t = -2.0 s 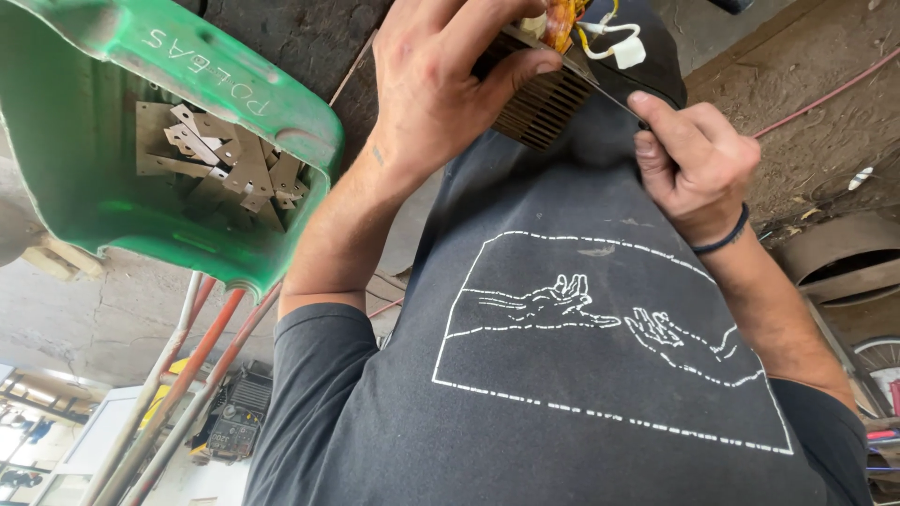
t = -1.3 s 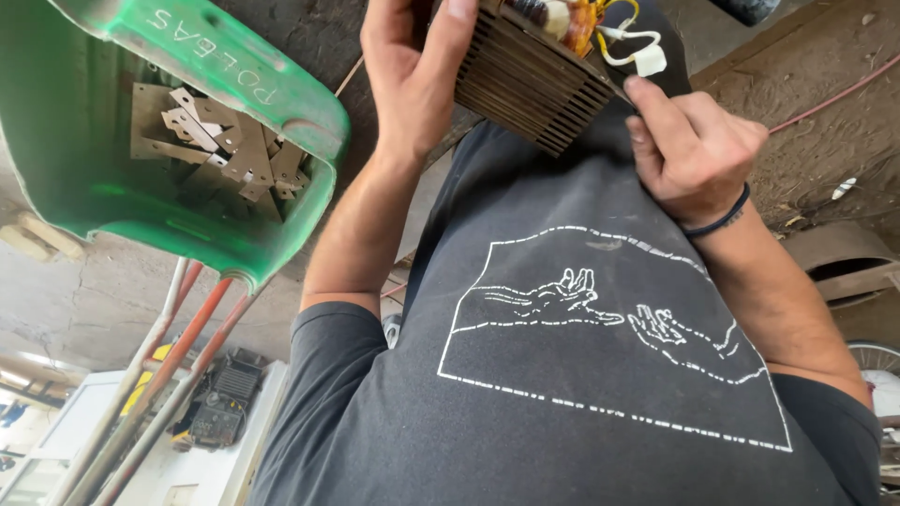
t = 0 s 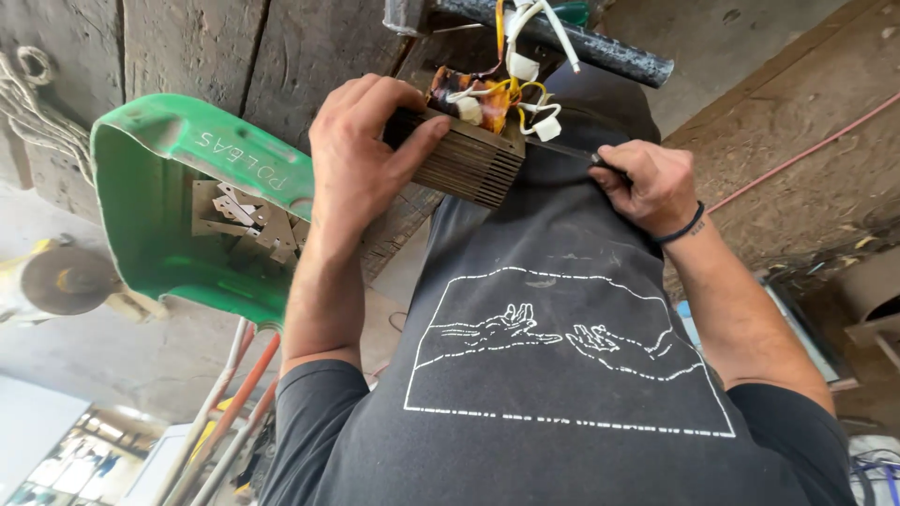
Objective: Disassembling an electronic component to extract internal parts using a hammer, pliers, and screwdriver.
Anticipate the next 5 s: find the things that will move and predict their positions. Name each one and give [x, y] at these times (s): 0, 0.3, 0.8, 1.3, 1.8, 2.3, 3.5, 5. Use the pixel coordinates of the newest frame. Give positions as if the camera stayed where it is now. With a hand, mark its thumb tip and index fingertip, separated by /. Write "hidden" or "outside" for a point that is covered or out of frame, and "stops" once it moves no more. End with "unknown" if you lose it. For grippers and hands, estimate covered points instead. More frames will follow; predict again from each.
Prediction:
laminated transformer with wires: [461, 142] [470, 134] [469, 133] [469, 138] [475, 133] [474, 127] [481, 130] [480, 84]
black-handled knife: [593, 159] [597, 143] [594, 146] [607, 161] [600, 156] [597, 154] [572, 159] [582, 96]
left hand: [446, 116]/[416, 115] [443, 114]/[419, 108] [445, 107]/[426, 101] [452, 101]/[435, 110] [460, 105]/[439, 110] [454, 96]/[439, 104] [464, 101]/[448, 98] [462, 46]/[445, 38]
right hand: [594, 170]/[607, 154] [596, 151]/[606, 141] [590, 156]/[599, 144] [605, 169]/[620, 163] [600, 163]/[612, 152] [604, 160]/[610, 148] [587, 163]/[610, 185] [573, 107]/[606, 100]

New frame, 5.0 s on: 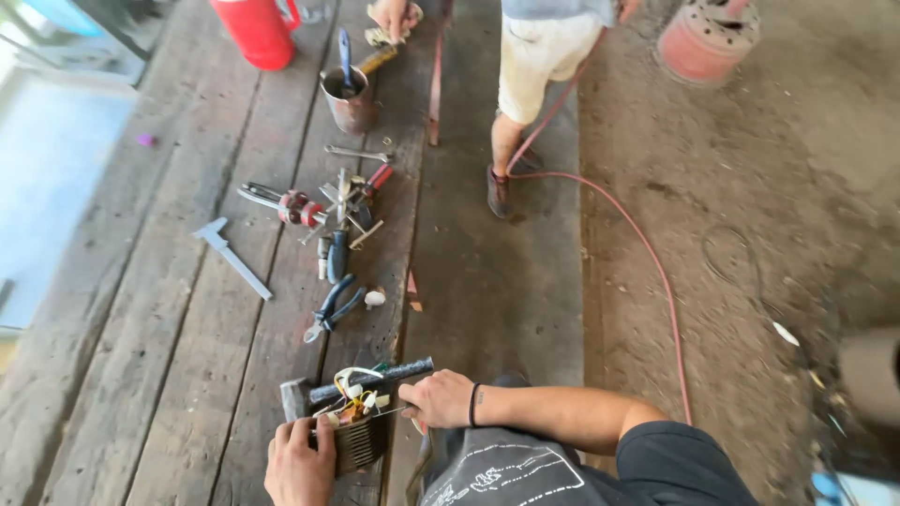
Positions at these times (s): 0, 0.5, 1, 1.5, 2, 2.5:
laminated transformer with wires: [346, 433] [362, 428] [360, 436] [343, 444] [335, 470] [302, 498]
black-handled knife: [405, 406] [398, 403] [401, 407] [402, 405] [397, 436] [361, 444]
left hand: [324, 419]/[319, 424] [371, 413]/[349, 422] [370, 412]/[348, 420] [365, 414]/[341, 427] [361, 444]/[345, 447] outside/[276, 494]
right hand: [404, 414]/[420, 401] [396, 408]/[410, 403] [400, 417]/[410, 404] [399, 413]/[404, 407] [394, 444]/[415, 432] [360, 452]/[368, 439]

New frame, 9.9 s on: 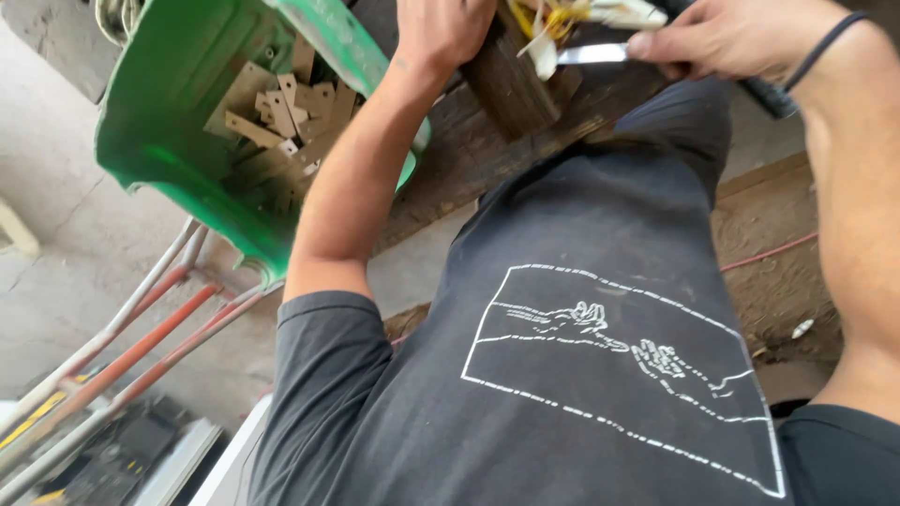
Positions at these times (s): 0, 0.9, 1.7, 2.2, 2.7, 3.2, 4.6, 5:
laminated transformer with wires: hidden [523, 41] [580, 99] [605, 116] [610, 112] [611, 119] [607, 126] [609, 135]
black-handled knife: [629, 52] [682, 157] [640, 147] [687, 170] [657, 166] [671, 183] [652, 169] [664, 195]
right hand: [629, 50]/[673, 84] [672, 171]/[677, 165] [615, 139]/[621, 134] [699, 202]/[680, 166] [663, 152]/[688, 188] [667, 182]/[700, 217] [648, 160]/[689, 192] [658, 202]/[693, 213]

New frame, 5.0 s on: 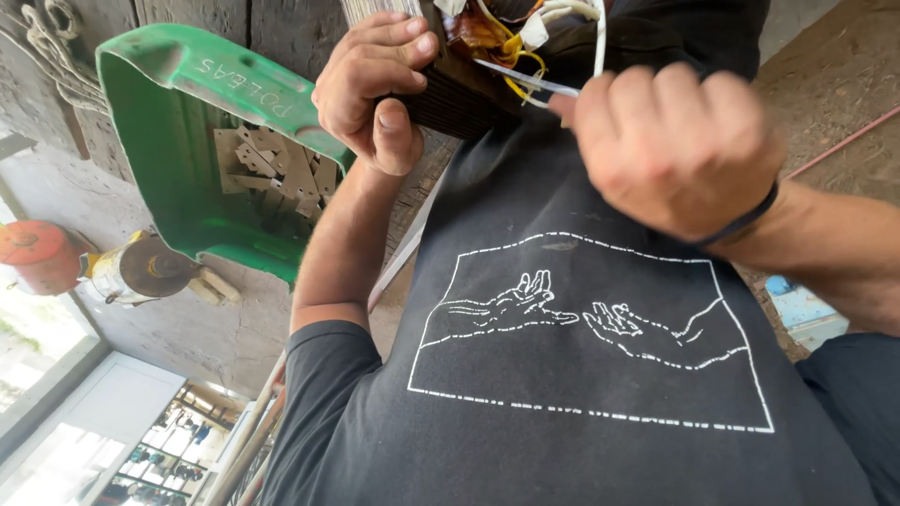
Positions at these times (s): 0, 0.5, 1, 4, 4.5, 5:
laminated transformer with wires: [439, 59] [442, 50] [448, 52] [418, 77] [406, 56] [423, 46]
black-handled knife: [562, 90] [581, 58] [574, 69] [567, 13] hidden hidden
left hand: [386, 109]/[417, 84] [378, 114]/[421, 91] [366, 90]/[408, 82] [346, 76]/[408, 62] [439, 152]/[467, 111] [455, 146]/[471, 105]
right hand: [548, 106]/[622, 93] [562, 52]/[656, 72] [554, 66]/[647, 95] [583, 18]/[658, 1] unknown

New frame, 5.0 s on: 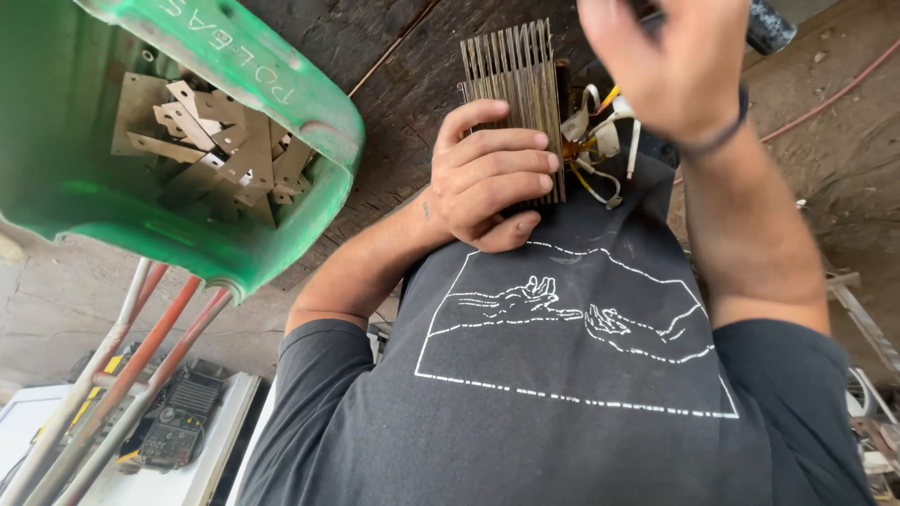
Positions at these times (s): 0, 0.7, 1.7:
laminated transformer with wires: [517, 112] [512, 134] [515, 115]
left hand: [533, 219]/[552, 183] [522, 235]/[538, 146] [530, 211]/[539, 128]
right hand: [598, 26]/[577, 35] [552, 221]/[567, 163] [576, 188]/[594, 215]

